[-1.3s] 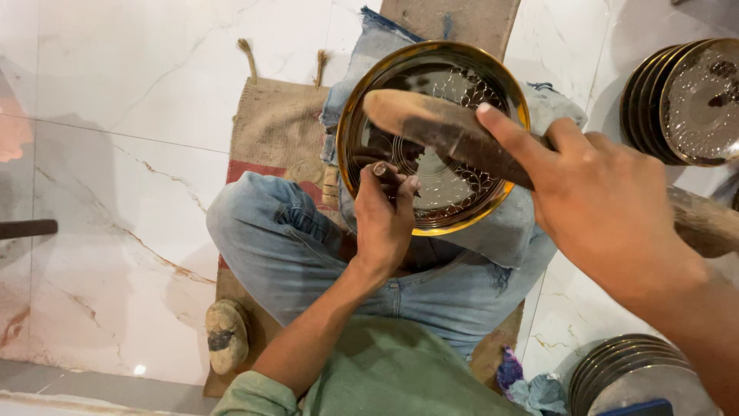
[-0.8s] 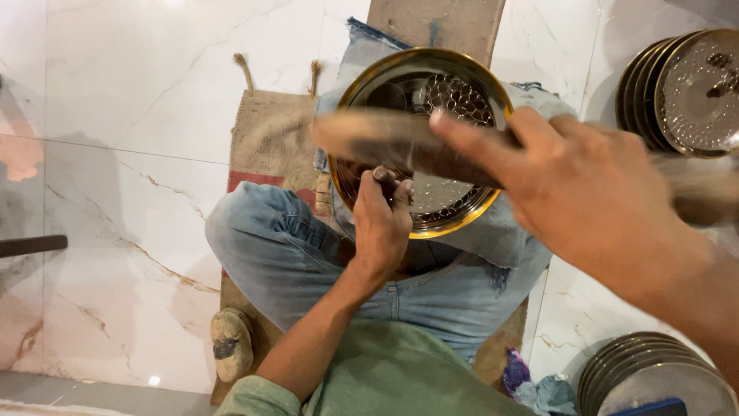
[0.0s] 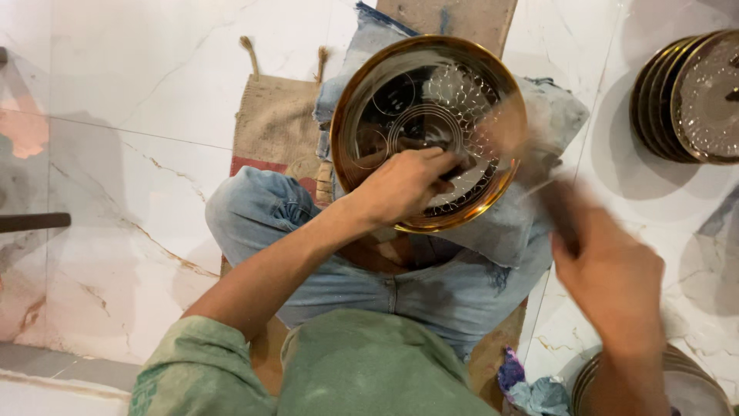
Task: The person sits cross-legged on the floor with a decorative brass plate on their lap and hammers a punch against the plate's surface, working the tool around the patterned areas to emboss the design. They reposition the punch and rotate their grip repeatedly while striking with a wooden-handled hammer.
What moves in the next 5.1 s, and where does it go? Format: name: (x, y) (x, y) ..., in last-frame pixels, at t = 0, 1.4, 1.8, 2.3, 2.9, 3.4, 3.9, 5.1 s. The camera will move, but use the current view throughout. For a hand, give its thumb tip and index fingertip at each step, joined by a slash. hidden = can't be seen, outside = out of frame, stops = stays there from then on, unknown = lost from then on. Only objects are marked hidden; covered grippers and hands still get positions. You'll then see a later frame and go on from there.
wooden mallet stick: (552, 199) (544, 159) (533, 180) (491, 164) (583, 202) (591, 179) (504, 155) (487, 198)
small metal punch: (450, 168) (410, 156) (385, 174) (387, 168) (431, 165) (431, 146) (395, 159) hidden
left hand: (449, 188)/(464, 160) (420, 168)/(410, 146) (408, 174)/(391, 172) (411, 170)/(395, 164) (441, 176)/(442, 157) (436, 167)/(437, 128) (409, 166)/(397, 150) (161, 243)/(136, 236)
right hand: (553, 233)/(600, 179) (548, 192)/(509, 103) (536, 175)/(441, 130) (541, 180)/(462, 118) (567, 216)/(565, 134) (549, 216)/(635, 162) (529, 185)/(466, 102) (450, 226)/(500, 198)

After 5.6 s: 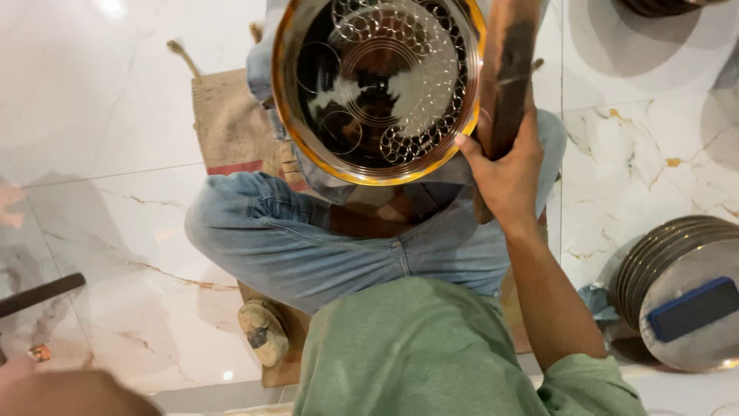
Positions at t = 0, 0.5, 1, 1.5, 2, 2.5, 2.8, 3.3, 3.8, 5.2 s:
wooden mallet stick: (506, 98) (501, 88) (498, 48) (565, 95) (547, 67) (559, 63) (563, 91) (591, 84) (584, 134) (589, 119)
small metal punch: hidden hidden (261, 146) (398, 84) (401, 81) (409, 87) (413, 94) (437, 105) (443, 120) (455, 75)
gold-rimmed brass plate with partial pattern: (379, 79) (379, 77) (384, 62) stops
right hand: (458, 134)/(511, 80) (457, 136)/(502, 86) (471, 105)/(513, 40) (505, 121)/(549, 82) (511, 123)/(569, 40) (558, 87)/outside (568, 110)/(568, 5) (556, 139)/(578, 68) (536, 180)/(578, 117) (536, 160)/(602, 103)

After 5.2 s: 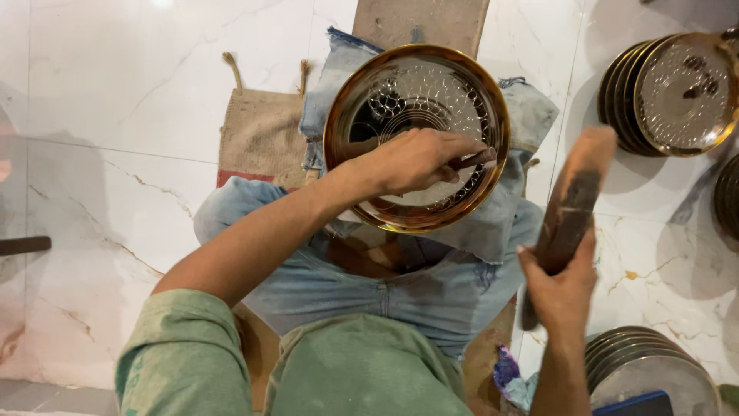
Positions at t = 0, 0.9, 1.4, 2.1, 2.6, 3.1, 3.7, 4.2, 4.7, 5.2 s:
wooden mallet stick: (568, 225) (564, 253) (550, 142) (622, 218) (526, 261) (531, 228) (523, 186) (542, 206) (515, 272) (554, 252)
small metal punch: (471, 161) (470, 186) (417, 148) (452, 150) (468, 196) (451, 170) (400, 159) (449, 165) (460, 210) (456, 190)
left hand: (457, 179)/(489, 143) (456, 190)/(489, 184) (427, 167)/(424, 138) (447, 171)/(464, 139) (450, 204)/(481, 196) (437, 187)/(460, 162) (420, 174)/(410, 153) (441, 187)/(456, 157) (441, 215)/(471, 206) (435, 196)/(463, 181)
right hand: (520, 247)/(581, 216) (497, 270)/(545, 243) (551, 196)/(537, 112) (559, 220)/(653, 172) (495, 278)/(549, 253) (515, 248)/(565, 195) (541, 212)/(520, 149) (536, 225)/(597, 174) (488, 276)/(535, 264) (501, 259)/(549, 230)

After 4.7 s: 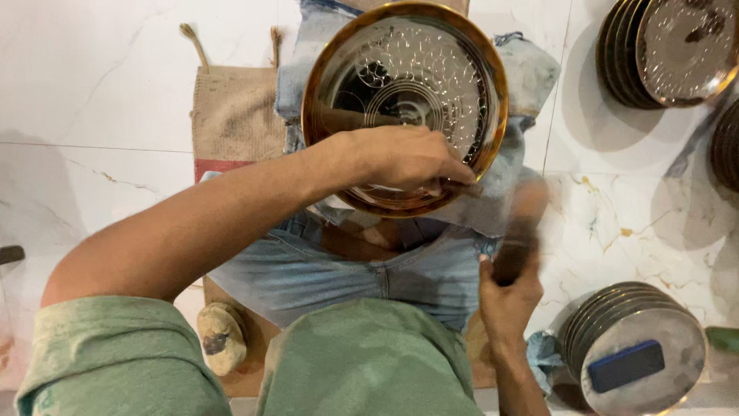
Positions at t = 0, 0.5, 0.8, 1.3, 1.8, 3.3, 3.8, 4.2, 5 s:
wooden mallet stick: (516, 245) (558, 223) (518, 200) (478, 181) (555, 184) (538, 111) (578, 124) (537, 219) (549, 106)
small metal punch: (457, 186) (451, 164) (431, 143) (365, 137) (375, 114) (424, 119) (446, 125) (474, 170) (405, 141)
left hand: (437, 192)/(469, 180) (429, 173)/(459, 154) (428, 160)/(436, 128) (390, 141)/(376, 123) (404, 134)/(384, 97) (437, 140)/(427, 100) (447, 149)/(456, 112) (458, 179)/(497, 158) (420, 153)/(412, 130)
right hand: (488, 251)/(536, 235) (502, 234)/(552, 200) (514, 233)/(545, 182) (445, 211)/(498, 165) (494, 201)/(554, 170) (550, 150)/(553, 55) (573, 168)/(611, 91) (517, 243)/(566, 207) (565, 162)/(537, 86)

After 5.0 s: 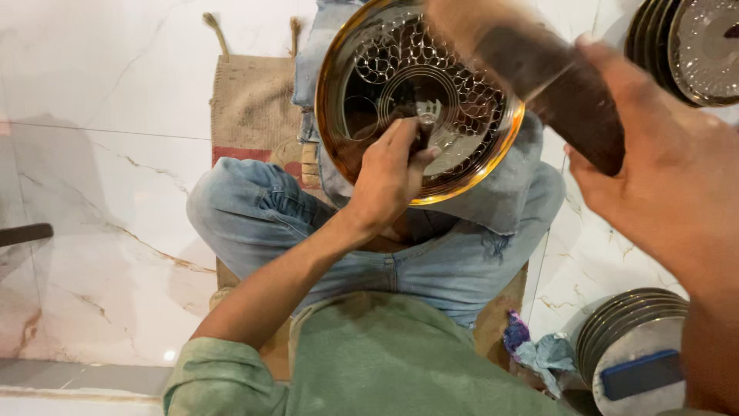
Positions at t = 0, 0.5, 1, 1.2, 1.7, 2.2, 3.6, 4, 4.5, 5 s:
wooden mallet stick: (572, 104) (675, 168) (543, 233) (536, 247) (565, 167) (611, 148) (559, 128) (501, 114) (574, 177) (621, 95)
small metal punch: (420, 136) (467, 134) (482, 177) (480, 186) (431, 136) (469, 150) (427, 141) (364, 142) (377, 102) (404, 130)
left hand: (435, 149)/(427, 126) (462, 157)/(477, 115) (467, 190)/(503, 173) (452, 196)/(483, 186) (431, 161)/(444, 124) (455, 173)/(479, 136) (424, 164)/(430, 136) (392, 145)/(378, 132) (404, 125)/(385, 89) (414, 153)/(407, 115)
right hand: (586, 163)/(560, 83) (598, 177)/(697, 111) (520, 252)/(576, 227) (507, 260)/(563, 234) (570, 181)/(593, 115) (559, 188)/(644, 127) (550, 187)/(554, 113) (526, 156)/(510, 76) (502, 193)/(572, 169) (534, 146)/(595, 76)

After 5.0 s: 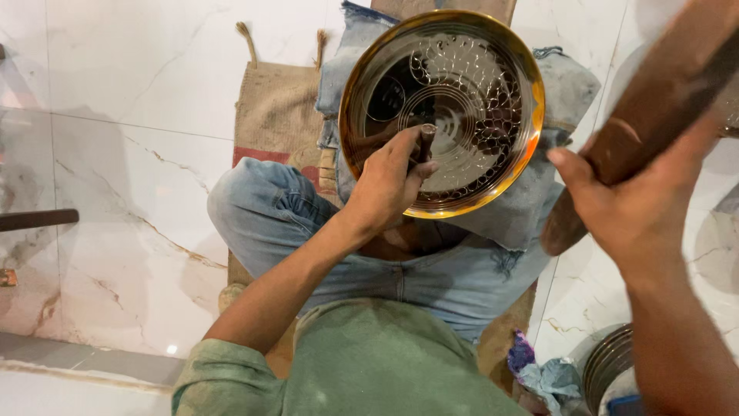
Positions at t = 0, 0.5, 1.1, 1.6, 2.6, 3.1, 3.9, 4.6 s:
wooden mallet stick: (647, 121) (577, 217) (590, 207) (530, 110) (548, 261) (580, 226) (523, 128) (555, 237)
small metal punch: (423, 143) (468, 175) (454, 156) (416, 144) (463, 198) (453, 164) (404, 146) (442, 155)
left hand: (431, 167)/(427, 129) (451, 194)/(484, 168) (443, 178)/(468, 139) (422, 169)/(418, 136) (451, 212)/(478, 201) (437, 180)/(468, 150) (413, 168)/(404, 143) (430, 181)/(457, 143)
right hand: (554, 167)/(620, 101) (547, 241)/(593, 196) (547, 236)/(627, 195) (544, 160)/(541, 74) (511, 271)/(567, 245) (527, 244)/(606, 214) (541, 156)/(511, 81) (516, 258)/(578, 217)

